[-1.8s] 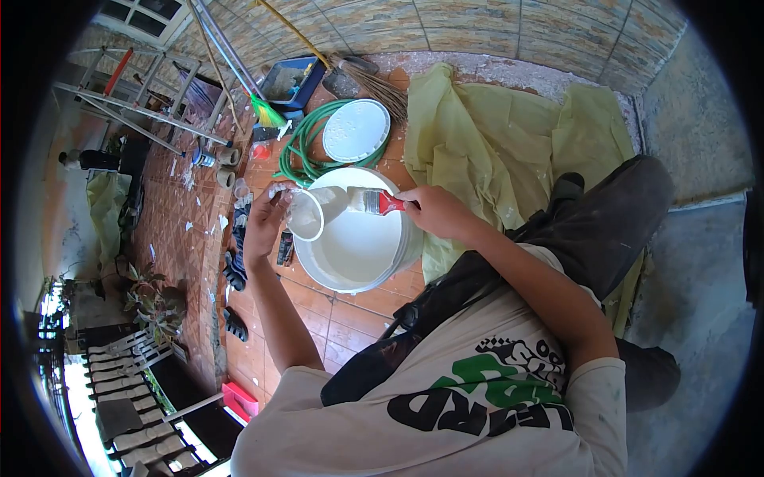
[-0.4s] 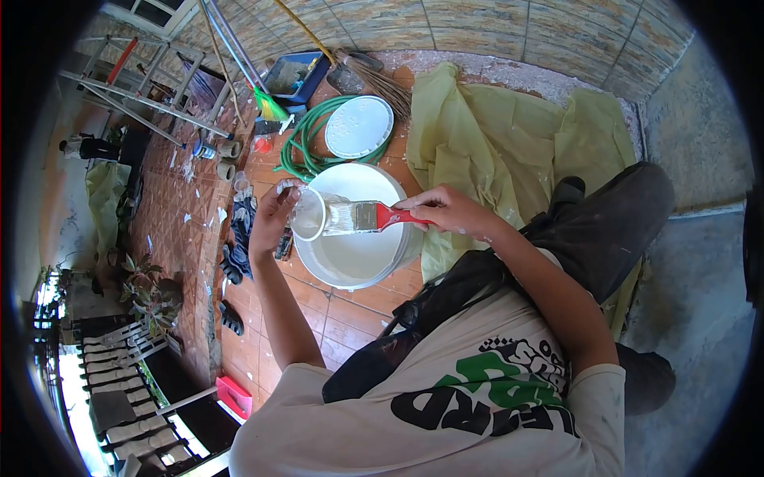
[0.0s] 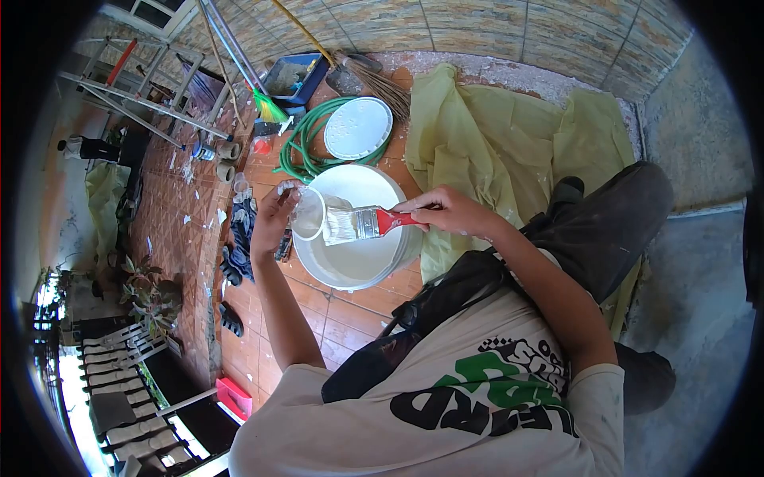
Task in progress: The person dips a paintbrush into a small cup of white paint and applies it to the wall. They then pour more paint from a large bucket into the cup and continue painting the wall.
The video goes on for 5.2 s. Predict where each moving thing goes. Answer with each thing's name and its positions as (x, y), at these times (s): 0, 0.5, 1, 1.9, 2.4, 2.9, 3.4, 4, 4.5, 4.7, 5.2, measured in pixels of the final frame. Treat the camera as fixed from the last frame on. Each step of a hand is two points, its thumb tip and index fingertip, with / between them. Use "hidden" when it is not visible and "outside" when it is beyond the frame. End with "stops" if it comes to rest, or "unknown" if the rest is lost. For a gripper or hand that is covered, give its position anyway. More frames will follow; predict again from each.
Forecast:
clear plastic paint cup: (316, 213) (309, 204) (320, 195) (308, 186) (303, 173) (303, 172) (297, 180) (280, 189) (292, 194) (307, 194) (319, 198)
red-handled paintbrush: (375, 222) (373, 185) (354, 186) (392, 199) (383, 196) (383, 198) (386, 203) (390, 204) (350, 174) (342, 170) (365, 181)
left hand: (296, 194)/(300, 186) (287, 194)/(288, 186) (292, 190)/(296, 182) (271, 185)/(275, 174) (261, 172)/(268, 158) (258, 171)/(262, 161) (251, 179)/(254, 167) (237, 191)/(239, 176) (264, 194)/(266, 187) (278, 191)/(280, 181) (290, 186)/(296, 175)
right hand: (417, 217)/(400, 211) (415, 197)/(397, 184) (399, 195)/(373, 182) (424, 204)/(411, 190) (412, 214)/(397, 203) (413, 208)/(397, 203) (417, 213)/(399, 207) (420, 212)/(402, 207) (394, 182)/(371, 163) (391, 179)/(363, 162) (414, 188)/(384, 177)

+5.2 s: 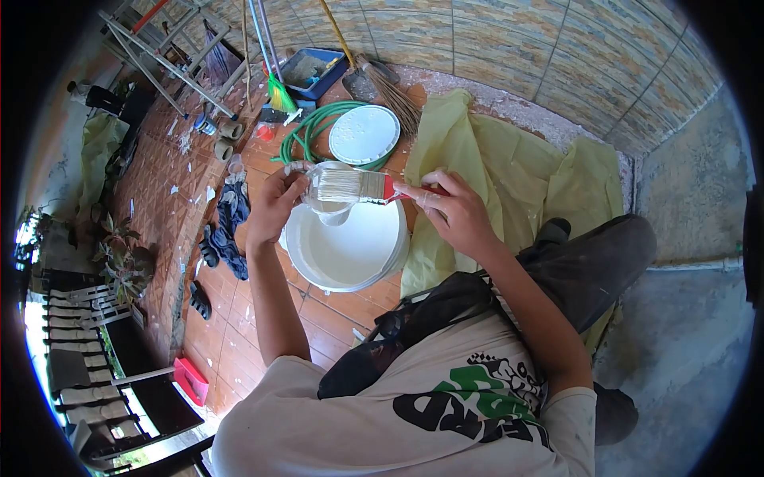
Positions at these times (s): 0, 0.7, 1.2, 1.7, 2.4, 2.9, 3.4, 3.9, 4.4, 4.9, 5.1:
clear plastic paint cup: (330, 194) (311, 190) (316, 178) (308, 165) (334, 162) (337, 169) (344, 167) (347, 166) (346, 166) (341, 169) (341, 184)
red-handled paintbrush: (382, 187) (402, 208) (393, 206) (402, 213) (410, 202) (411, 204) (416, 197) (412, 205) (411, 209) (439, 179) (433, 184)
left hand: (304, 176)/(311, 167) (281, 177)/(288, 166) (277, 165)/(283, 149) (268, 163)/(277, 145) (295, 163)/(298, 149) (300, 167)/(303, 152) (308, 165)/(312, 154) (313, 171)/(314, 159) (312, 171)/(313, 161) (302, 169)/(306, 158) (303, 170)/(309, 158)
right hand: (426, 203)/(402, 187) (442, 221)/(423, 203) (423, 224)/(411, 206) (434, 224)/(416, 211) (444, 219)/(433, 201) (444, 218)/(433, 203) (450, 214)/(434, 200) (445, 220)/(429, 206) (446, 222)/(430, 206) (469, 201)/(456, 185) (464, 205)/(453, 190)

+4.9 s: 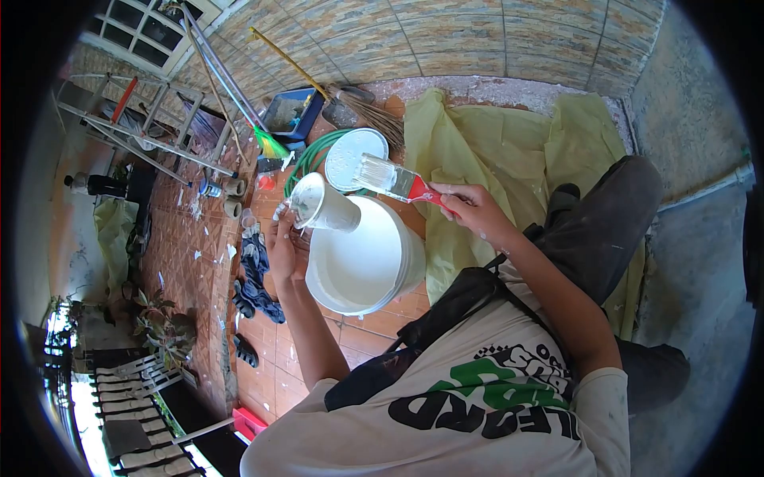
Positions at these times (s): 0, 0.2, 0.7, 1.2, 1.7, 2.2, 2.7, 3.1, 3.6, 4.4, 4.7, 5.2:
clear plastic paint cup: (323, 204) (326, 217) (333, 220) (327, 216) (322, 202) (334, 196) (318, 194) (334, 210) (349, 217) (346, 204) stops
red-handled paintbrush: (412, 187) (407, 193) (397, 203) (395, 214) (401, 203) (378, 186) (403, 200) (407, 194) (395, 196) (399, 222) (399, 191) (406, 207)
left hand: (288, 214)/(290, 204) (289, 215)/(291, 203) (298, 213)/(301, 198) (292, 213)/(296, 198) (291, 210)/(289, 195) (311, 205)/(305, 195) (291, 209)/(288, 200) (304, 209)/(305, 199) (324, 210)/(327, 201) (319, 209)/(319, 198) (322, 209)/(322, 197) (316, 208)/(316, 197)
right hand: (446, 199)/(431, 188) (441, 205)/(429, 193) (435, 212)/(421, 196) (435, 221)/(417, 209) (440, 214)/(422, 202) (422, 206)/(397, 188) (447, 211)/(417, 198) (443, 203)/(428, 184) (439, 198)/(422, 188) (436, 222)/(423, 211) (441, 198)/(419, 180) (451, 215)/(424, 207)

